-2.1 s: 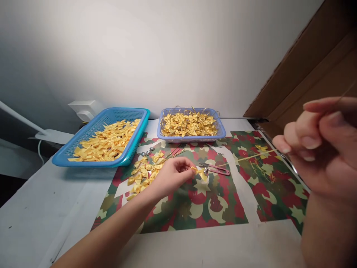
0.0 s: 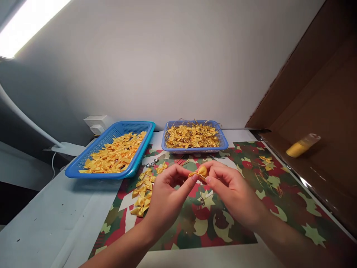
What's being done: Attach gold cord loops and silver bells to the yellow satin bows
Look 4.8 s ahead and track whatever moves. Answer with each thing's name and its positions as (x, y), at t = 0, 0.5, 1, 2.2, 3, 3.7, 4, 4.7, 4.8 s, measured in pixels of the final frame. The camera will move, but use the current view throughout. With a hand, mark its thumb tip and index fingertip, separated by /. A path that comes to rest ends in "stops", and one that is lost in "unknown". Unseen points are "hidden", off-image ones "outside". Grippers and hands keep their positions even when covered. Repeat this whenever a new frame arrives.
yellow satin bow: (199, 173) (200, 174) (200, 174) (201, 175) (201, 175) (201, 179) stops
left hand: (199, 175)/(194, 180) (198, 177)/(195, 182) (197, 177)/(195, 182) (194, 181)/(196, 186) (197, 185)/(199, 193) (197, 186)/(198, 196) (197, 189)/(199, 199) (197, 185)/(196, 195) (197, 185)/(196, 195)
right hand: (205, 177)/(218, 192) (206, 180)/(217, 194) (205, 179)/(217, 194) (203, 178)/(218, 195) (202, 181)/(213, 197) (205, 187)/(211, 202) (205, 188)/(208, 203) (206, 189)/(211, 204) (206, 189)/(211, 203)

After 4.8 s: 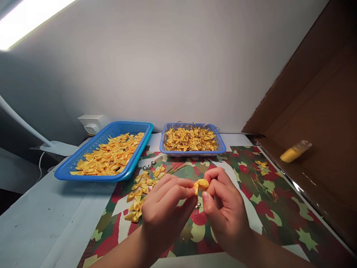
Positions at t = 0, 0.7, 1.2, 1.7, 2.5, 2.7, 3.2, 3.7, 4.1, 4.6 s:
yellow satin bow: (200, 185) (200, 183) (201, 180) (198, 178) (200, 186) (204, 188) (205, 192) (194, 179) (198, 179) (205, 190)
small silver bell: (198, 205) (201, 212) (200, 203) (192, 201) (199, 202) (200, 202) (204, 188) (198, 181) (197, 183) (202, 196)
sewing needle with yellow thread: hidden hidden hidden hidden hidden (210, 162) (262, 139) (265, 133) (267, 128) (269, 124)
left hand: (197, 190)/(197, 201) (196, 192)/(198, 201) (197, 195)/(202, 199) (190, 187)/(193, 195) (195, 186)/(198, 199) (195, 189)/(197, 199) (207, 194)/(201, 194) (200, 181)/(200, 185) (202, 186)/(197, 182) (209, 201)/(200, 194)
right hand: (206, 194)/(211, 209) (203, 188)/(213, 205) (201, 181)/(208, 197) (202, 203)/(206, 182) (200, 177)/(199, 185) (223, 154)/(222, 159) (256, 136)/(261, 141) (202, 183)/(197, 184) (211, 172)/(205, 165) (260, 129)/(262, 128)

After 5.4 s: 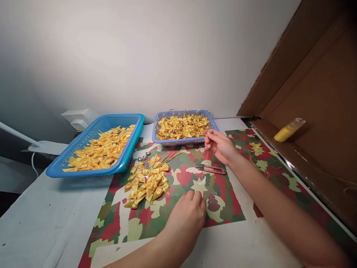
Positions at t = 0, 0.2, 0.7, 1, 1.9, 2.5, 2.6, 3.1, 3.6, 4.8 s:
yellow satin bow: (204, 208) (206, 214) (204, 208) (204, 208) (196, 207) stops
sewing needle with yellow thread: (208, 132) (200, 130) (191, 136) (190, 137) (187, 140) stops
gold cord loop: hidden hidden hidden hidden hidden (175, 196) (173, 217) (179, 212) (181, 214) (195, 175)
left hand: (192, 215)/(197, 214) (198, 216)/(197, 217) (196, 212)/(200, 204) (196, 215)/(203, 204) (147, 160)/(147, 166) (174, 217)/(176, 206) (175, 226)/(175, 219) (173, 229)/(175, 224) (178, 226)/(180, 221) (186, 185)/(184, 197)
right hand: (204, 132)/(205, 133) (199, 130)/(198, 131) (184, 126)/(185, 126) unknown

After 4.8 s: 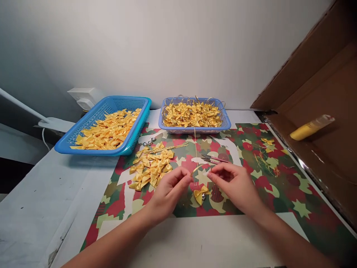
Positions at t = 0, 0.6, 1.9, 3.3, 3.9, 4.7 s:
yellow satin bow: (200, 194) (200, 194) (200, 194) (200, 194) (198, 191) (197, 186)
gold cord loop: (201, 165) (205, 180) (197, 195) (200, 195) (205, 195) (207, 193)
left hand: (192, 174)/(188, 186) (194, 187)/(199, 185) (191, 188)/(194, 183) (196, 190)/(197, 195) (195, 192)/(194, 195) (198, 189)/(195, 193)
right hand: (207, 173)/(209, 176) (200, 182)/(207, 182) (199, 190)/(197, 189) (202, 187)/(202, 199) (206, 189)/(210, 198) (203, 184)/(203, 194)

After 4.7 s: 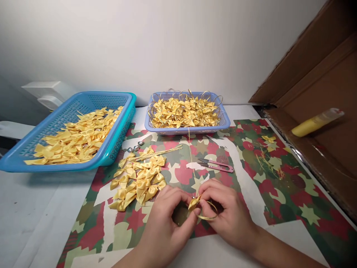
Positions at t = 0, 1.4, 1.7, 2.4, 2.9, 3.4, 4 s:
yellow satin bow: (194, 203) hidden (197, 186) (189, 188) (180, 191) (172, 181) (183, 203)
small silver bell: hidden hidden hidden hidden (187, 194) (175, 184) (186, 211)
sewing needle with yellow thread: (189, 128) (272, 156) (278, 145) (295, 115) (349, 174) (282, 221) (213, 209)
gold cord loop: (207, 211) hidden hidden hidden hidden hidden (174, 203)
right hand: (202, 199)/(202, 212) (261, 177)/(248, 187) (309, 154)/(297, 170) unknown

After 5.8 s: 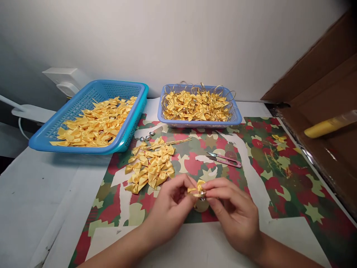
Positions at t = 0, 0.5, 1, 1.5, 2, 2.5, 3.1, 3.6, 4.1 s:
yellow satin bow: (197, 189) (196, 188) (198, 191) (199, 191) (197, 194) (199, 195) (199, 199) (195, 201) (194, 202)
small silver bell: (202, 196) (197, 194) (200, 199) (201, 200) (200, 201) (201, 205) (199, 207) (195, 206) (195, 206)
sewing needle with yellow thread: hidden (207, 194) (209, 196) (211, 196) (211, 196) (212, 199) hidden hidden hidden
gold cord loop: (198, 194) (192, 187) (194, 189) (198, 203) (202, 215) (198, 209) (187, 201) (189, 189) (191, 188)
left hand: (200, 191)/(192, 201) (197, 187)/(188, 195) (199, 191)/(190, 199) (196, 195)/(192, 207) (194, 200)/(197, 210) (197, 198)/(191, 210) (203, 199)/(190, 204) (198, 200)/(191, 204) (199, 201)/(189, 201)
right hand: (212, 196)/(206, 199) (217, 195)/(210, 201) (217, 197)/(212, 207) (221, 200)/(216, 208) (221, 204)/(214, 208) (219, 203)/(212, 209) (212, 201)/(210, 211) (210, 197)/(206, 207) (209, 196)/(203, 204)

